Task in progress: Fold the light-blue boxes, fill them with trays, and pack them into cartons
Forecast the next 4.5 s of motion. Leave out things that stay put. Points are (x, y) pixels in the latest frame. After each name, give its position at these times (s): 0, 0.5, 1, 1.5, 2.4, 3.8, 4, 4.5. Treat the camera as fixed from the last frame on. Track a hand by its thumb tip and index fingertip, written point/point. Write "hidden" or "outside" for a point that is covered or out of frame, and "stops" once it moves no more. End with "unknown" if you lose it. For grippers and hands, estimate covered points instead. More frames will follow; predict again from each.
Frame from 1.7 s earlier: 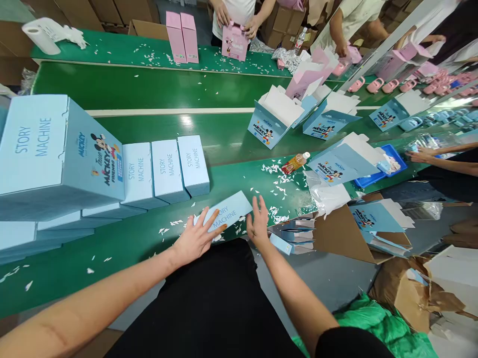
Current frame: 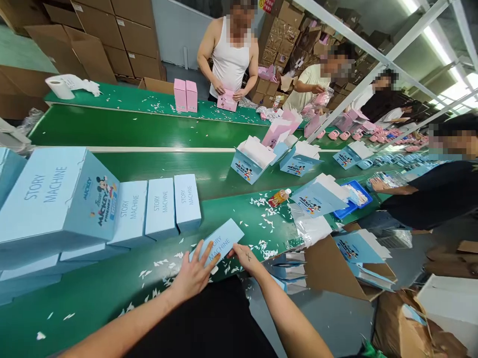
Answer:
light-blue Story Machine box: (218, 244) (217, 241) (221, 243) (220, 243) (206, 224) (115, 191) stops
light-blue Story Machine box: (252, 161) (252, 161) (252, 161) (252, 161) (252, 161) (219, 259) (216, 271) (213, 267)
left hand: (211, 274)/(221, 254) (211, 274)/(221, 253) (211, 274)/(217, 250) (211, 274)/(213, 249) (194, 257)/(198, 231) (199, 272)/(193, 244) (184, 289)/(182, 263) (191, 286)/(199, 284)
right hand: (233, 241)/(229, 257) (231, 248)/(230, 255) (228, 247)/(225, 260) (211, 263)/(211, 280) (245, 194)/(243, 200) (244, 283)/(234, 279) (240, 292)/(247, 263) (231, 284)/(228, 279)

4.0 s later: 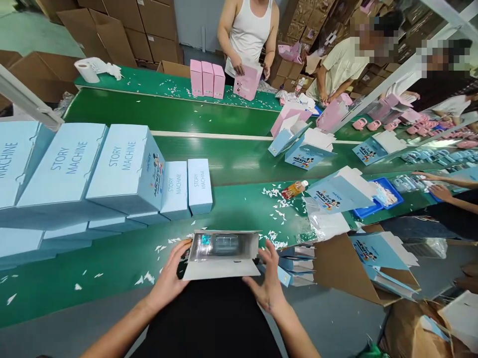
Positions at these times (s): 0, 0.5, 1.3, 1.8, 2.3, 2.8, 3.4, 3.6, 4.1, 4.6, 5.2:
light-blue Story Machine box: (223, 254) (221, 249) (221, 248) (223, 246) (223, 248) (220, 246) (221, 246) (222, 244) (224, 243) (224, 244) (226, 234)
left hand: (192, 266)/(191, 243) (199, 264)/(207, 264) (192, 247)/(206, 242) (208, 258)/(211, 241) (206, 259)/(212, 241) (205, 257)/(216, 244) (203, 258)/(216, 244) (201, 258)/(218, 245) (200, 257)/(217, 245) (201, 258)/(220, 247) (205, 255)/(216, 238)
right hand: (246, 276)/(255, 249) (237, 268)/(235, 263) (256, 244)/(245, 245) (244, 257)/(236, 252) (223, 243)/(215, 240) (242, 262)/(233, 248) (243, 262)/(231, 251) (245, 258)/(231, 249) (245, 258)/(231, 249) (245, 258)/(232, 249) (252, 239)/(262, 228)

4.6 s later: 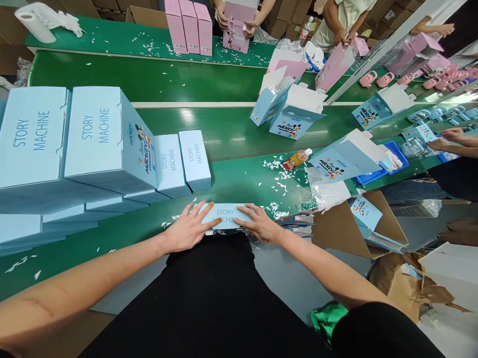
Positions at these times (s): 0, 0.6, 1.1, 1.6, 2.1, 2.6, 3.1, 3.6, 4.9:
light-blue Story Machine box: (225, 216) (225, 208) (225, 204) (223, 206) (220, 201) (219, 202) (219, 200) (220, 200) (149, 120)
light-blue Story Machine box: (270, 98) (270, 98) (270, 98) (270, 98) (270, 98) (270, 98) (270, 98) (270, 98) (235, 85)
left hand: (204, 230)/(222, 220) (208, 228)/(217, 211) (211, 226)/(213, 207) (208, 226)/(212, 207) (210, 226)/(211, 204) (206, 227)/(210, 204) (207, 226)/(210, 205) (206, 228)/(209, 204) (161, 140)/(134, 112)
right hand: (247, 228)/(234, 220) (254, 210)/(262, 199) (236, 205)/(232, 218) (237, 206)/(231, 219) (228, 199)/(227, 212) (208, 219)/(210, 232) (209, 222)/(211, 235) unknown

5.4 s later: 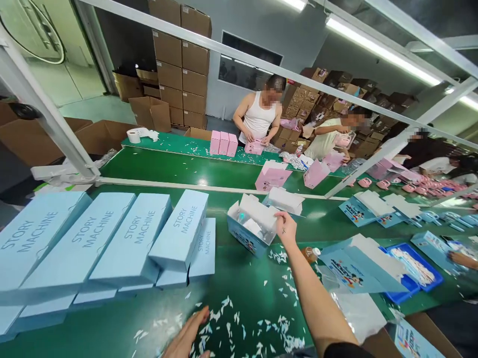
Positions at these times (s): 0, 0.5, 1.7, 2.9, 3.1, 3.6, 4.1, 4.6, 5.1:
light-blue Story Machine box: (252, 225) (245, 356) (220, 353) outside (230, 355) outside (229, 354) (227, 351) (233, 316)
left hand: (202, 348)/(206, 307) outside/(212, 312) outside outside/(211, 338) outside/(215, 338) outside/(215, 336) outside/(220, 351) outside/(218, 351) (211, 357)/(221, 321)
right hand: (281, 218)/(275, 217) (281, 309)/(284, 319) outside outside/(241, 347) outside outside outside/(245, 338) outside (261, 324)/(258, 320)

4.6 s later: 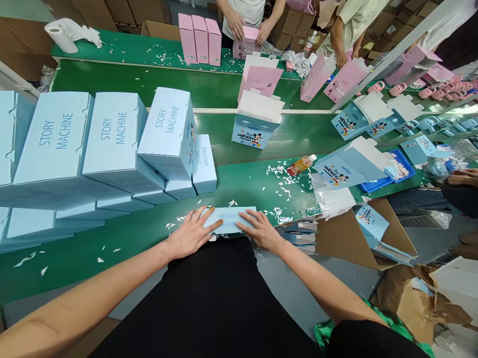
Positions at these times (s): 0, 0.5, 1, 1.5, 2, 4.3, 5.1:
light-blue Story Machine box: (229, 220) (231, 204) (229, 203) (229, 202) (228, 202) (95, 239) (95, 239)
light-blue Story Machine box: (256, 120) (256, 120) (256, 120) (256, 120) (256, 120) (243, 132) (242, 220)
left hand: (209, 234)/(223, 222) (220, 227)/(224, 208) (220, 225)/(222, 207) (219, 226)/(222, 206) (218, 228)/(222, 207) (148, 251)/(149, 237) (207, 240)/(201, 218)
right hand: (248, 233)/(236, 225) (256, 207)/(253, 207) (244, 199)/(240, 214) (238, 195)/(239, 210) (223, 217)/(223, 232) (267, 143)/(262, 145) (265, 238)/(276, 213)

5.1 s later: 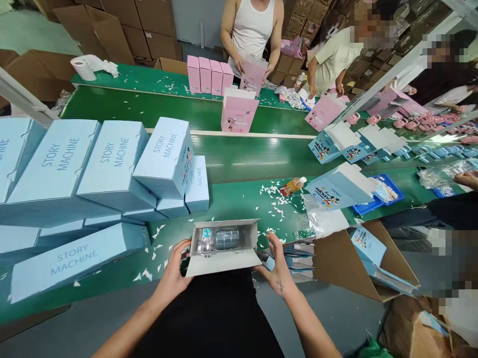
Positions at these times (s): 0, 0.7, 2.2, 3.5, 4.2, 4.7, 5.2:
light-blue Story Machine box: (224, 247) (225, 233) (221, 239) (221, 241) (223, 241) (219, 244) (222, 241)
left hand: (194, 263)/(190, 240) (203, 247)/(205, 252) (204, 250)/(204, 249) (205, 254)/(209, 237) (203, 251)/(208, 234) (204, 255)/(215, 239) (202, 254)/(216, 245)
right hand: (255, 263)/(266, 235) (241, 245)/(243, 253) (239, 234)/(249, 228) (240, 256)/(231, 254) (212, 240)/(205, 238) (239, 261)/(231, 244) (240, 254)/(231, 246)

